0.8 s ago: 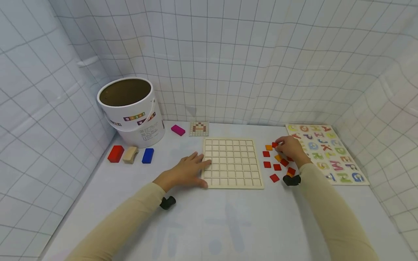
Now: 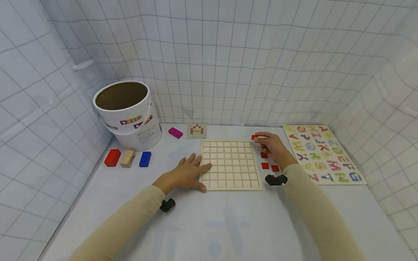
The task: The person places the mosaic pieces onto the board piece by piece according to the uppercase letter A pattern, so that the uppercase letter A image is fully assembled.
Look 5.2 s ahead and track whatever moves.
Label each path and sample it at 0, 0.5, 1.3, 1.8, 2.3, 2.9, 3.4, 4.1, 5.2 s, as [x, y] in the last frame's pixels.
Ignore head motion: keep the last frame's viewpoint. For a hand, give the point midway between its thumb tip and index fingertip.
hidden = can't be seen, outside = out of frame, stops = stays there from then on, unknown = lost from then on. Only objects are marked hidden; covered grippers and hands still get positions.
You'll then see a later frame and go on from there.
red square mosaic tile: [255, 137] [228, 144] stops
red square mosaic tile: [282, 151] [282, 151] [282, 151] [282, 151] [282, 151] [277, 143] [244, 145] [234, 150] [234, 150]
right hand: [248, 136] [222, 143] [253, 139] [276, 147] [274, 151] [265, 142] [238, 144] [233, 148] [264, 149]

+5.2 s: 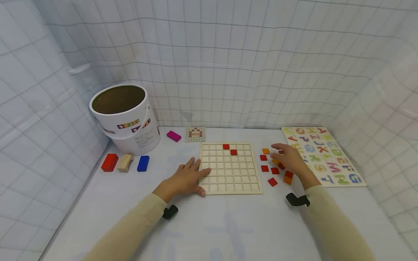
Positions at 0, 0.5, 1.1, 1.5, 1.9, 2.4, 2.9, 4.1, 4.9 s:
red square mosaic tile: [263, 157] [263, 157] [264, 157] [262, 151] [245, 155] [241, 158] stops
red square mosaic tile: [287, 162] [287, 162] [287, 162] [287, 162] [287, 162] [287, 162] hidden [286, 161] [281, 154]
right hand: [264, 151] [261, 155] [258, 158] [254, 149] [239, 154] [235, 158] [259, 153] [278, 161] [272, 152]

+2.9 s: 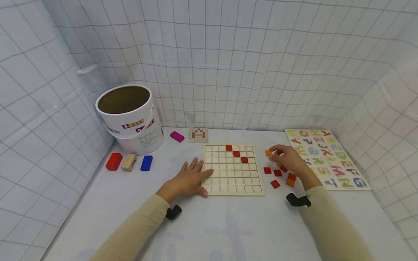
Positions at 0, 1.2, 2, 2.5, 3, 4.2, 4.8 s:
red square mosaic tile: hidden [289, 163] [284, 156] [250, 164] [246, 167] stops
right hand: [262, 154] [281, 163] [275, 154] [244, 164] [243, 163] [278, 166] [275, 168]

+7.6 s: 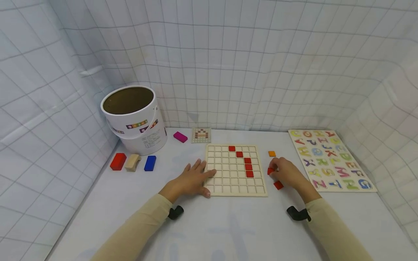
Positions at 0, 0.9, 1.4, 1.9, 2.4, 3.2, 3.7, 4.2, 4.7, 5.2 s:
red square mosaic tile: [270, 171] [256, 160] [228, 152] [225, 154] stops
red square mosaic tile: [281, 174] [281, 174] [281, 174] [281, 174] [281, 174] [282, 172] [267, 150] [224, 157] [218, 159] [218, 160]
right hand: [263, 171] [248, 159] [219, 152] [223, 152] [265, 162] [271, 173] [255, 151] [215, 157] [211, 160] [241, 165]

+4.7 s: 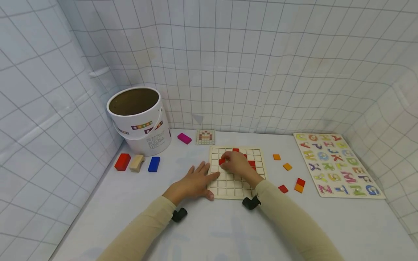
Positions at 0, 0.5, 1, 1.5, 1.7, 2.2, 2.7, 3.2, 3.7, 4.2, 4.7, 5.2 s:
red square mosaic tile: [283, 188] [283, 188] [283, 188] [283, 188] [281, 183] [259, 170] [230, 169] [222, 168] stops
red square mosaic tile: [300, 182] [300, 182] [300, 182] [300, 182] [300, 182] [300, 182] [300, 182] [300, 182] [300, 182] [300, 182] [297, 180] [292, 179]
right hand: [215, 162] [245, 168] [273, 186] [274, 187] [272, 182] [250, 170] [224, 169] [216, 169] [261, 173] [295, 176] [282, 175] [282, 180]

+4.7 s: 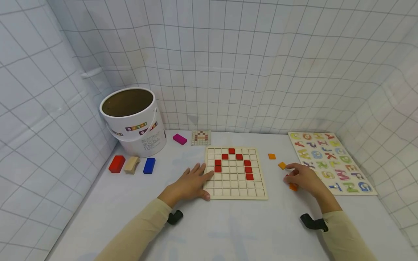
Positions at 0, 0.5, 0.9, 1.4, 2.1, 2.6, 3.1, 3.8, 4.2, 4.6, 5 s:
red square mosaic tile: [292, 178] [287, 178] [285, 168] [269, 164] [225, 175] [218, 175] stops
orange square mosaic tile: [272, 157] [272, 157] [272, 157] [272, 157] [272, 157] [272, 157] [272, 157] [272, 157] [270, 156] [270, 156] [265, 150]
right hand: [278, 174] [277, 179] [273, 170] [262, 163] [219, 175] [213, 175] [246, 159] [271, 151] [264, 156] [263, 155] [258, 150]

